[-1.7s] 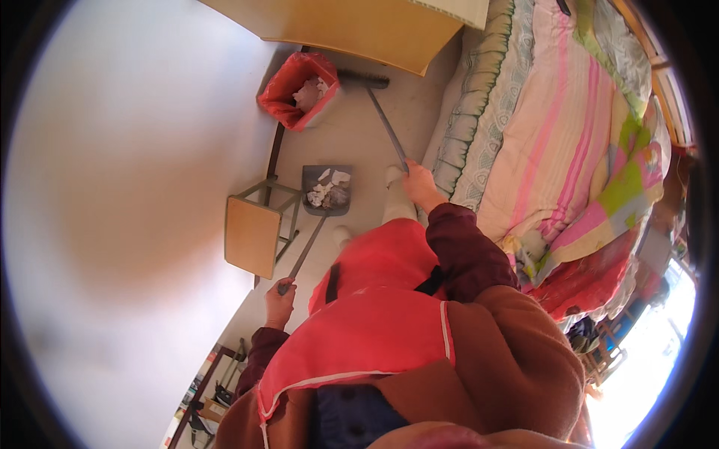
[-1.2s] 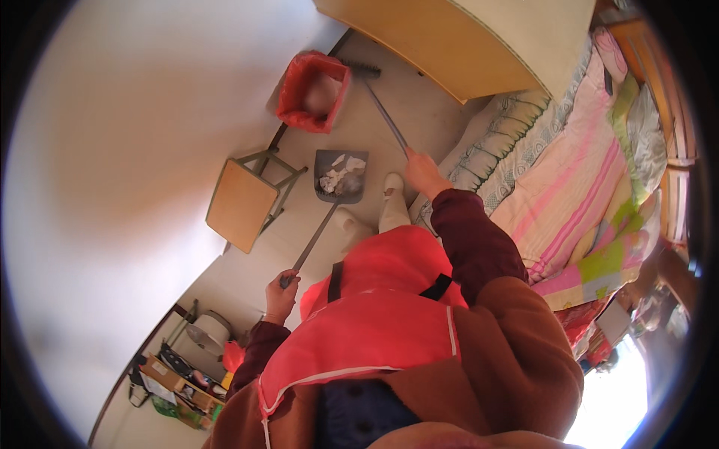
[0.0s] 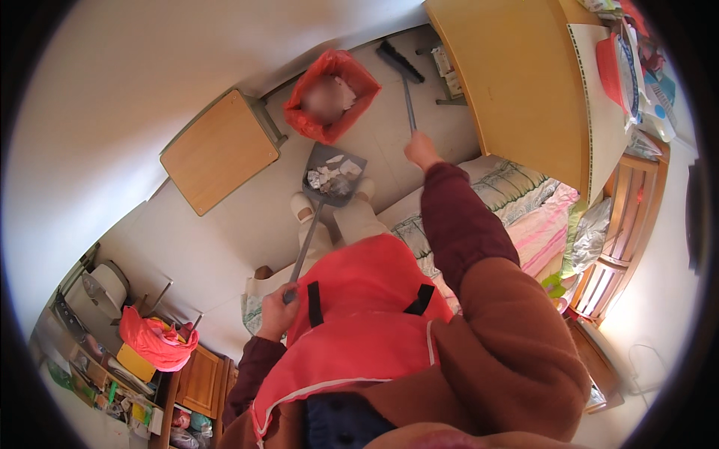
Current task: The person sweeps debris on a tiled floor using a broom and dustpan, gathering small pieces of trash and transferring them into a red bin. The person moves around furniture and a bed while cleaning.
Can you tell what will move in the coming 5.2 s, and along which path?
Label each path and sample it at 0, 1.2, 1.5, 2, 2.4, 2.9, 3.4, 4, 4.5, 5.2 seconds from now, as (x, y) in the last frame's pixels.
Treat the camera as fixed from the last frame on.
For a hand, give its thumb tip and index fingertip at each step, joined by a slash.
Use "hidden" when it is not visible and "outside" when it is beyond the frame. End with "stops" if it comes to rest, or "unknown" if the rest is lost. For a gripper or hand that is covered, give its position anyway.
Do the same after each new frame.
grey long-handled broom: (407, 90) (418, 160) (422, 100) (428, 117) (435, 157) (419, 144) (387, 210) (364, 189) (362, 162) (359, 134)
grey long-handled dustpan: (327, 191) (337, 192) (341, 193) (348, 191) (345, 191) (349, 188) (340, 182) (321, 204) (318, 203) (317, 193)
bin with red liner: (330, 97) (330, 97) (330, 97) (330, 97) (330, 97) (330, 97) (330, 97) (335, 98) (354, 75) (389, 64)
crumpled white paper scraps: (334, 176) (357, 179) (370, 181) (384, 178) (376, 178) (375, 181) (353, 184) (328, 199) (325, 196) (321, 185)
left hand: (295, 295)/(295, 286) (294, 285)/(294, 279) (294, 284)/(293, 278) (300, 281)/(298, 275) (303, 275)/(301, 268) (309, 261)/(309, 250) (310, 249)/(310, 240) (292, 268)/(292, 260) (290, 270)/(293, 261) (293, 258)/(294, 249)
right hand: (409, 142)/(411, 138) (445, 233)/(443, 218) (444, 161)/(441, 150) (464, 175)/(458, 168) (476, 231)/(473, 214) (437, 211)/(436, 197) (432, 277)/(427, 258) (401, 245)/(397, 230) (403, 228)/(401, 211) (381, 186)/(378, 175)

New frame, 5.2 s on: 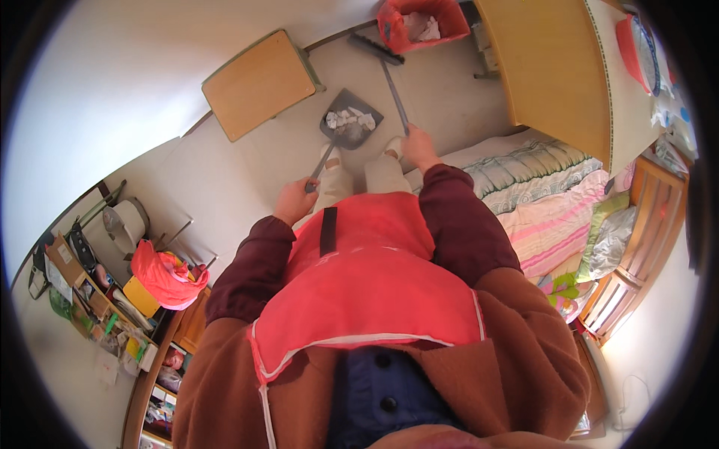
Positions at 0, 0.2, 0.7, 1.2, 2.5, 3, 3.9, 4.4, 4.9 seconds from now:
grey long-handled broom: (391, 84) (385, 93) (409, 144) (452, 142) (451, 155) (446, 154) (442, 153) (441, 151) (442, 146)
grey long-handled dustpan: (345, 130) (340, 127) (343, 128) (367, 125) (477, 30) (479, 26) (481, 30) (467, 18) (466, 34)
crumpled white paper scraps: (349, 119) (345, 116) (346, 119) (373, 114) (445, 19) (425, 25) stops
left hand: (313, 190)/(316, 182) (321, 180)/(322, 172) (323, 183)/(323, 175) (298, 199)/(300, 190) (285, 99)/(299, 91) (305, 111)/(317, 101) (297, 112)/(310, 102) (278, 103)/(290, 95) (265, 125)/(280, 113)
right hand: (408, 135)/(407, 125) (403, 153)/(404, 145) (455, 215)/(451, 199) (468, 209)/(470, 195) (468, 223)/(470, 210) (468, 223)/(470, 208) (465, 222)/(466, 209) (466, 220)/(468, 205) (463, 214)/(466, 199)

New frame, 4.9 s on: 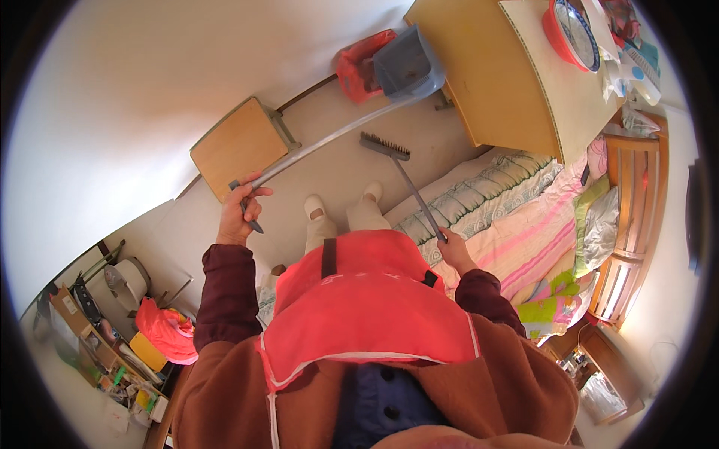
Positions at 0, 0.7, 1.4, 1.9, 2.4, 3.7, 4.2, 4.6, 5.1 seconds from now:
grey long-handled broom: (409, 182) (415, 200) (452, 169) (461, 155) (413, 176) (362, 197) (390, 201) (391, 208) (314, 223)
grey long-handled dustpan: (406, 76) (364, 171) (337, 173) (331, 168) (326, 170) (331, 169) (325, 177) (304, 189) (296, 198)
left hand: (246, 186)/(258, 174) (232, 269)/(241, 258) (264, 253)/(268, 245) (272, 257)/(275, 247) (268, 260)/(272, 250) (283, 210)/(288, 205) (280, 217)/(285, 211) (262, 222)/(266, 217) (265, 218)/(270, 211)
right hand: (439, 241)/(440, 227) (426, 254)/(429, 243) (432, 196)/(439, 194) (443, 174)/(451, 168) (380, 208)/(394, 203) (370, 257)/(371, 245) (400, 260)/(402, 247) (378, 255)/(386, 243) (311, 278)/(316, 262)

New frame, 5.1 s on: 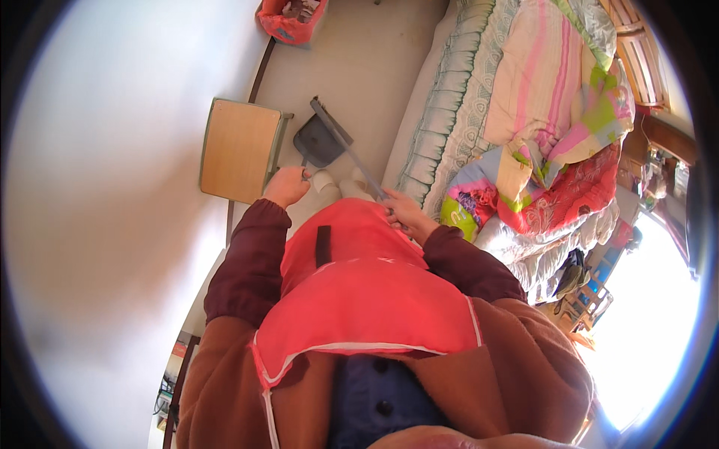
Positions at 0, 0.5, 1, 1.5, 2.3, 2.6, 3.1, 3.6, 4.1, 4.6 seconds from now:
grey long-handled broom: (351, 154) (383, 155) (371, 229) (353, 321) (398, 334) (412, 324) (453, 328) (405, 322) (373, 301) (438, 306)
grey long-handled dustpan: (318, 145) (331, 142) (333, 181) (329, 256) (392, 331) (405, 328) (396, 333) (375, 335) (354, 335) (375, 335)
left hand: (304, 183)/(305, 176) (290, 194)/(290, 185) (268, 195)/(273, 190) (289, 238)/(291, 235) (368, 325)/(368, 322) (375, 332)/(376, 328) (353, 366)/(352, 362) (324, 379)/(322, 375) (307, 384)/(307, 380) (338, 384)/(337, 380)
right hand: (386, 205)/(380, 189) (414, 234)/(412, 215) (359, 295)/(362, 277) (330, 350)/(332, 340) (363, 354)/(367, 349) (380, 341)/(384, 336) (425, 345)/(428, 340) (396, 357)/(395, 354) (379, 332)/(378, 330) (436, 343)/(435, 342)

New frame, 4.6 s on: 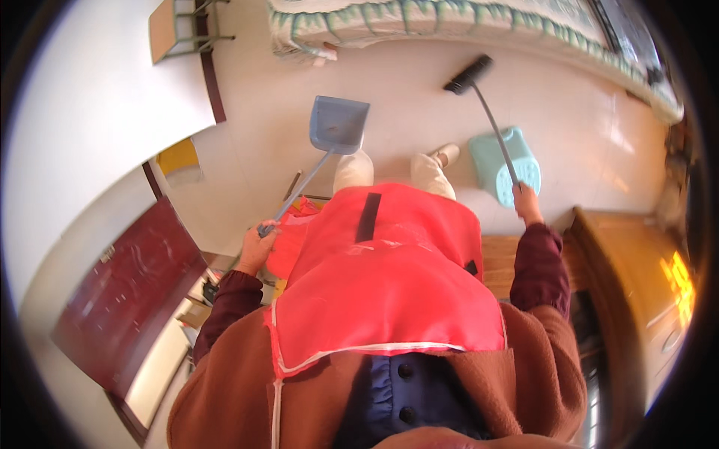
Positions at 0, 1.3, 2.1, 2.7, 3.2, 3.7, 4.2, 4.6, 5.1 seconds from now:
grey long-handled broom: (485, 107) (339, 105) (512, 120) (557, 141) (600, 156) (587, 113) (639, 155) (646, 181) (632, 162)
grey long-handled dustpan: (336, 136) (281, 161) (402, 122) (484, 127) (576, 115) (600, 112) (638, 139) (669, 152) hidden
left hand: (274, 231)/(277, 226) (261, 265)/(263, 261) (305, 229)/(308, 224) (362, 208)/(365, 203) (475, 109)/(478, 106) (565, 57)/(562, 56) (647, 108)/(645, 109) unknown
right hand: (513, 186)/(513, 188) (399, 147)/(404, 148) (534, 202)/(534, 199) (571, 205)/(569, 203) (598, 222)/(597, 221) (594, 171)/(589, 170) (636, 198)/(632, 200) (637, 234)/(633, 237) (627, 215)/(624, 216)

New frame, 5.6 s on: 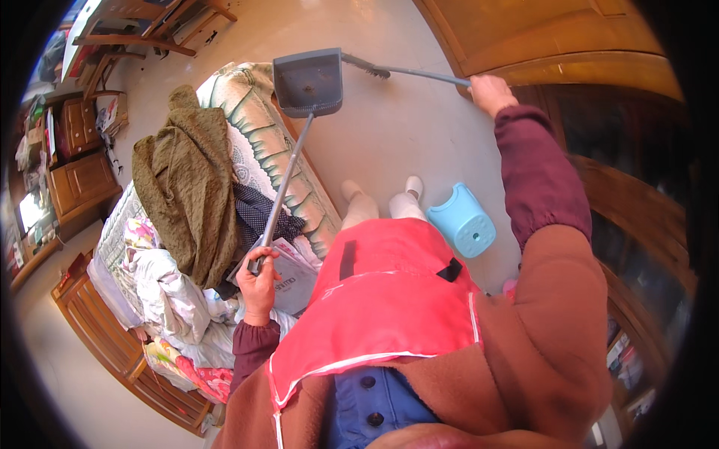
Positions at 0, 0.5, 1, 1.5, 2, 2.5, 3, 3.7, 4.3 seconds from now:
grey long-handled broom: (399, 70) (468, 176) (500, 187) (482, 142) (449, 141) (483, 183) (461, 175) (478, 244) (468, 221)
grey long-handled dustpan: (309, 95) (356, 86) (374, 74) (390, 64) (397, 58) (411, 74) (424, 76) (436, 93) (418, 93)
light blue plastic stool: (462, 221) (462, 221) (462, 221) (462, 221) (462, 221) (462, 221) (462, 221) (484, 236) (508, 255)
left hand: (268, 257)/(269, 250) (265, 209)/(268, 204) (274, 167)/(277, 162) (272, 112)/(276, 110) (280, 84)/(285, 83) (299, 90)/(302, 90) (313, 82)/(316, 82) (333, 97)/(334, 97) (315, 110)/(318, 109)
right hand: (476, 89)/(477, 90) (480, 253)/(483, 256) (477, 211)/(474, 212) (458, 181)/(460, 181) (434, 216)/(441, 208) (457, 223)/(460, 221) (427, 240)/(433, 237) (457, 303)/(458, 299) (443, 254)/(441, 250)

